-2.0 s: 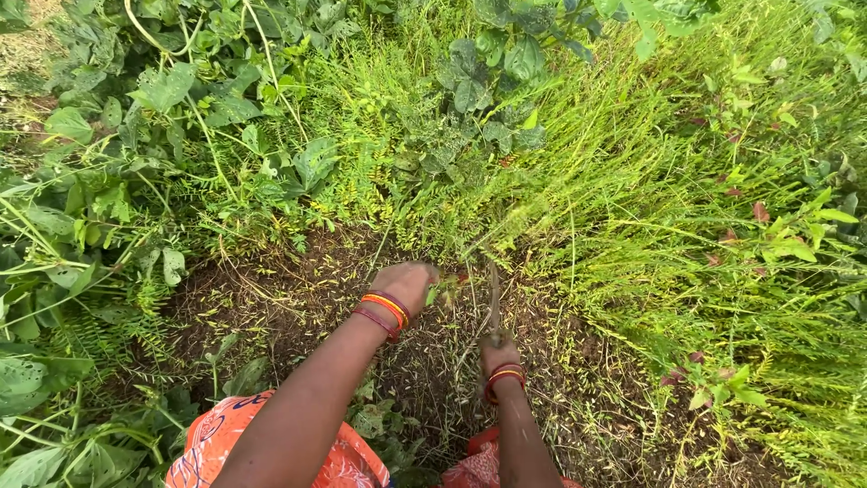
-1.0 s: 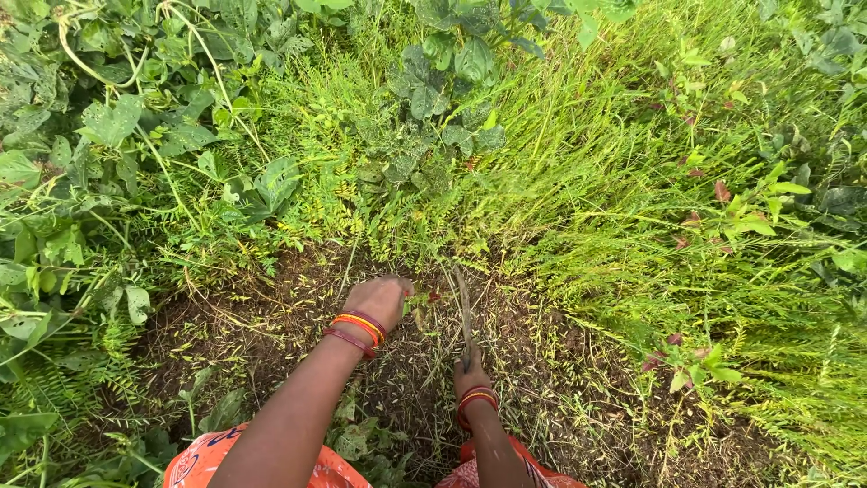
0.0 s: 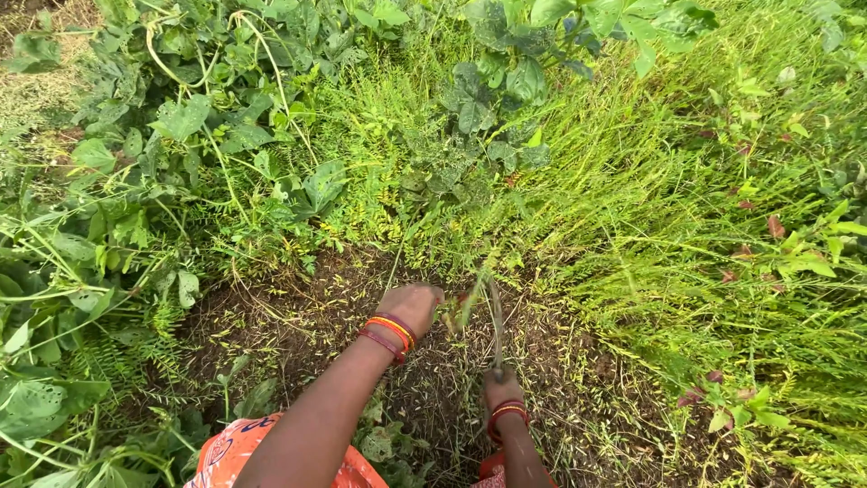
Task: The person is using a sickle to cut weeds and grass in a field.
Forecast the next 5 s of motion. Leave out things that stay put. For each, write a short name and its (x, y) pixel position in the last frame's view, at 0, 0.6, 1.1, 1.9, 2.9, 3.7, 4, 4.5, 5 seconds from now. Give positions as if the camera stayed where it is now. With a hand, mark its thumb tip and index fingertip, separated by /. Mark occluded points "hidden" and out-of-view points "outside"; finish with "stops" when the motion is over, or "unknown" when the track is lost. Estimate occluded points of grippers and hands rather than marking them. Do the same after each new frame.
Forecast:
sickle with wooden handle: (497, 336) (500, 334) (502, 352) (502, 352) (502, 352) (502, 352) (502, 352) (509, 341) (565, 315)
weed sprig with green and red leaves: (458, 305) (460, 304) (452, 320) hidden hidden (383, 409) stops
left hand: (429, 308)/(440, 300) (428, 305)/(443, 300) (430, 306)/(443, 303) (429, 303)/(444, 293) (421, 295)/(432, 295) (427, 307)/(430, 301) (459, 361)/(459, 357) (468, 383)/(464, 375) (467, 322)/(473, 336)
right hand: (488, 373)/(493, 374) (482, 357)/(496, 344) (365, 422)/(350, 418) (389, 376)/(364, 377) (371, 375)/(348, 375) (520, 357)/(513, 367) (499, 363)/(502, 370) (495, 376)/(513, 369) (578, 339)/(586, 336)

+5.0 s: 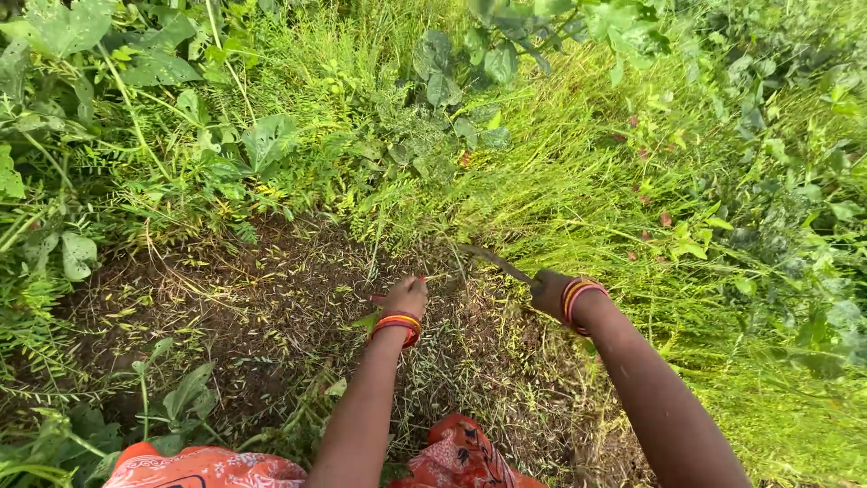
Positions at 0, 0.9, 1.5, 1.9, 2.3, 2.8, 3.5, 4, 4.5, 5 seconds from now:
sickle with wooden handle: (518, 274) (529, 300) (557, 318) (526, 302) (532, 324) (516, 304) (531, 305) (522, 285) (525, 281) (526, 276)
bunch of cut grass and weeds: (390, 301) (386, 308) (381, 279) (411, 308) (424, 316) (427, 311) (404, 287) (459, 348) (455, 391) (489, 362)
left hand: (424, 281)/(429, 294) (444, 279)/(450, 285) (401, 270)/(403, 284) (415, 321)/(397, 325) (427, 309)/(416, 302) (430, 314)/(418, 305) (405, 280)/(399, 283) (442, 364)/(439, 364) (414, 435)/(449, 392) (477, 364)/(494, 348)
right hand: (527, 296)/(531, 292) (537, 335)/(538, 308) (569, 354)/(567, 335) (538, 335)/(534, 309) (552, 364)/(548, 345) (530, 340)/(526, 311) (543, 340)/(546, 338) (528, 302)/(531, 292) (516, 298)/(523, 293) (514, 299)/(520, 292)

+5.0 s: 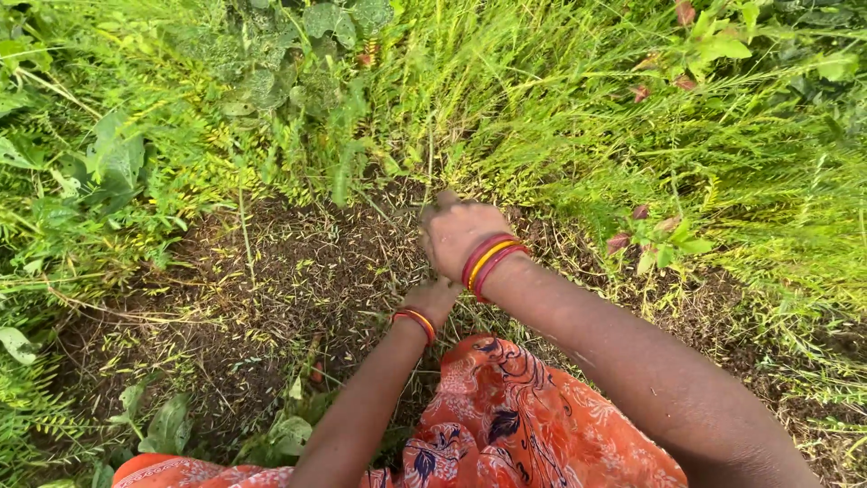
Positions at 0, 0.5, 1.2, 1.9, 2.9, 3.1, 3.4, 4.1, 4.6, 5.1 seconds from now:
sickle with wooden handle: (423, 207) (421, 209) (414, 227) (412, 230) (437, 211) (427, 200) (428, 193) (466, 209) (481, 227) (482, 232)
bunch of cut grass and weeds: (454, 291) (452, 324) (295, 272) (394, 297) (412, 255) (391, 216) (393, 246) (521, 352) (512, 340) (499, 304)
left hand: (440, 298)/(457, 275) (440, 336)/(447, 324) (299, 279)/(312, 287) (389, 323)/(380, 324) (411, 272)/(416, 251) (400, 251)/(403, 224) (401, 251)/(398, 254) (500, 362)/(492, 356) (478, 347)/(485, 335) (476, 322)/(481, 304)
right hand: (422, 237)/(434, 223) (433, 238)/(435, 226) (412, 249)/(427, 238) (412, 248)/(425, 242) (432, 228)/(446, 221) (430, 221)/(443, 217) (431, 218)/(442, 209) (481, 222)/(495, 212) (519, 264)/(509, 231) (505, 340)/(494, 282)

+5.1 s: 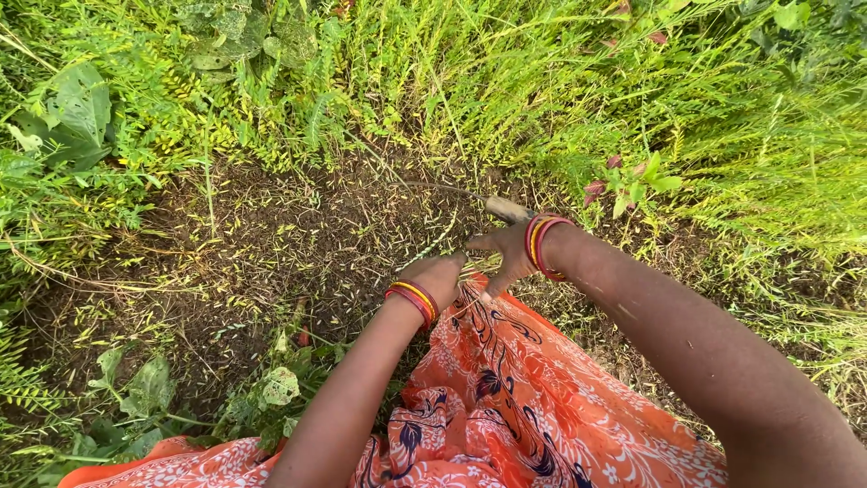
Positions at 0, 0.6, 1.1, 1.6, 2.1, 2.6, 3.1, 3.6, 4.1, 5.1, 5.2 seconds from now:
sickle with wooden handle: (471, 197) (471, 197) (471, 197) (471, 197) (471, 197) (471, 197) (471, 197) (471, 197) (448, 215) (478, 222) (485, 229)
bunch of cut grass and weeds: (477, 266) (482, 221) outside outside hidden hidden hidden hidden hidden hidden hidden
left hand: (454, 285)/(458, 267) (467, 246)/(453, 204) (446, 220)/(446, 201) (464, 230)/(465, 208) (453, 203)/(456, 179) (464, 206)/(458, 179) (484, 245)/(487, 229) (470, 240)/(472, 229) (467, 245)/(469, 233) (394, 220)/(380, 201) (395, 225)/(376, 203)
right hand: (484, 299)/(470, 244) (524, 217)/(533, 216) outside (843, 88)/(866, 62) (495, 190)/(487, 156) (469, 219)/(462, 188) (535, 214)/(534, 183) (528, 248)/(522, 213) (473, 252)/(476, 217) (528, 273)/(521, 232) (532, 276)/(525, 236)

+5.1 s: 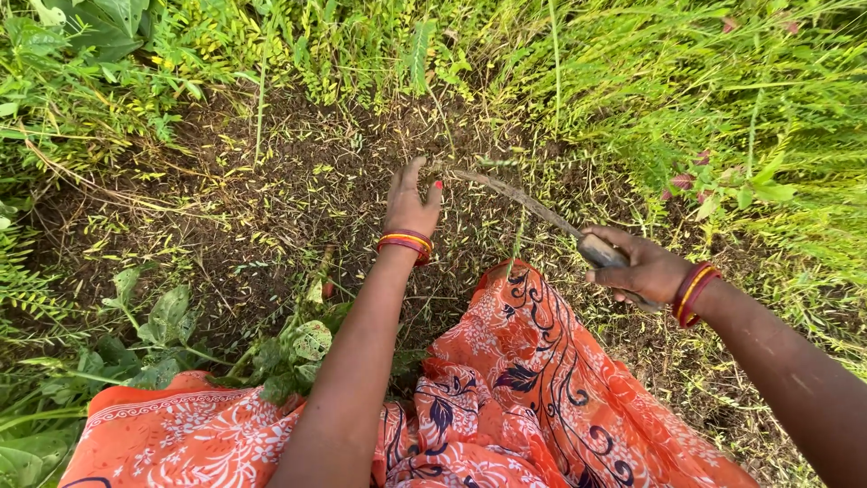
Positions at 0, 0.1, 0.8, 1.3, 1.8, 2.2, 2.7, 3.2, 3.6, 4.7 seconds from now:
sickle with wooden handle: (549, 216) (554, 225) (548, 232) (544, 227) (542, 220) (542, 224) (546, 232) (543, 232) (554, 230) (556, 223)
left hand: (442, 189)/(429, 163) (441, 193)/(423, 164) (408, 176)/(417, 180) (417, 176)/(417, 171) (421, 179)/(421, 167) (406, 178)/(420, 173) (418, 184)/(425, 186) (421, 182)/(424, 193) (428, 194)/(437, 187) (429, 189)/(433, 184)
right hand: (588, 281)/(581, 233) (592, 285)/(583, 237) (594, 293)/(580, 247) (594, 290)/(580, 243) (595, 284)/(580, 242) (597, 287)/(582, 252) (589, 289)/(592, 280) (587, 285)/(588, 277) (601, 283)/(601, 278) (606, 271)/(607, 272)

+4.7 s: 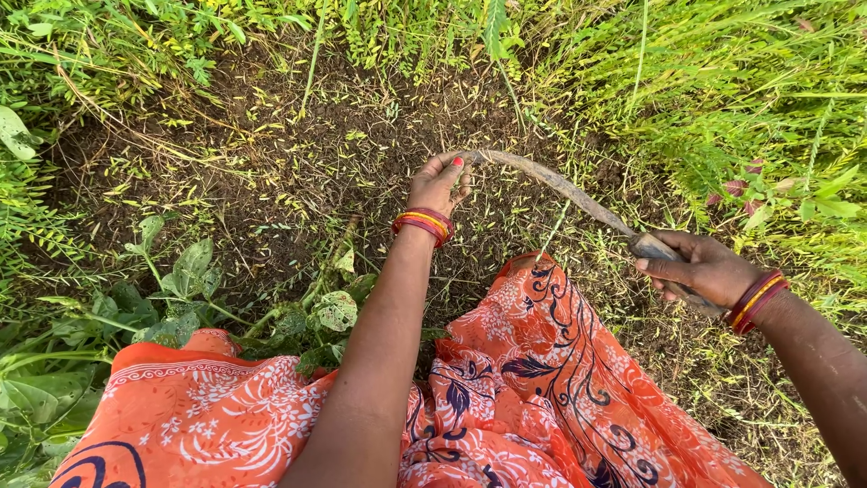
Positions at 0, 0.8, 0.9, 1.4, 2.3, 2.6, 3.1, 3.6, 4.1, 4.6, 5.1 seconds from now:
sickle with wooden handle: (596, 210) (599, 208) (597, 209) (600, 210) (595, 208) (591, 209) (584, 193) (615, 159) (608, 178) stops
left hand: (459, 160)/(464, 155) (439, 145)/(457, 148) (447, 147)/(459, 149) (460, 149)/(465, 134) (470, 126)/(479, 135) (475, 130)/(483, 133) (525, 157)/(532, 159) (487, 149)/(515, 164) (497, 161)/(506, 167) (492, 171)/(491, 162) (484, 166)/(492, 162)
right hand: (639, 266)/(637, 267) (639, 266)/(634, 266) (638, 267)/(635, 267) (640, 268)/(635, 267) (617, 270)/(624, 263) (610, 268)/(622, 267) (604, 256)/(608, 251) (622, 227)/(629, 229) (617, 241)/(627, 247) stops

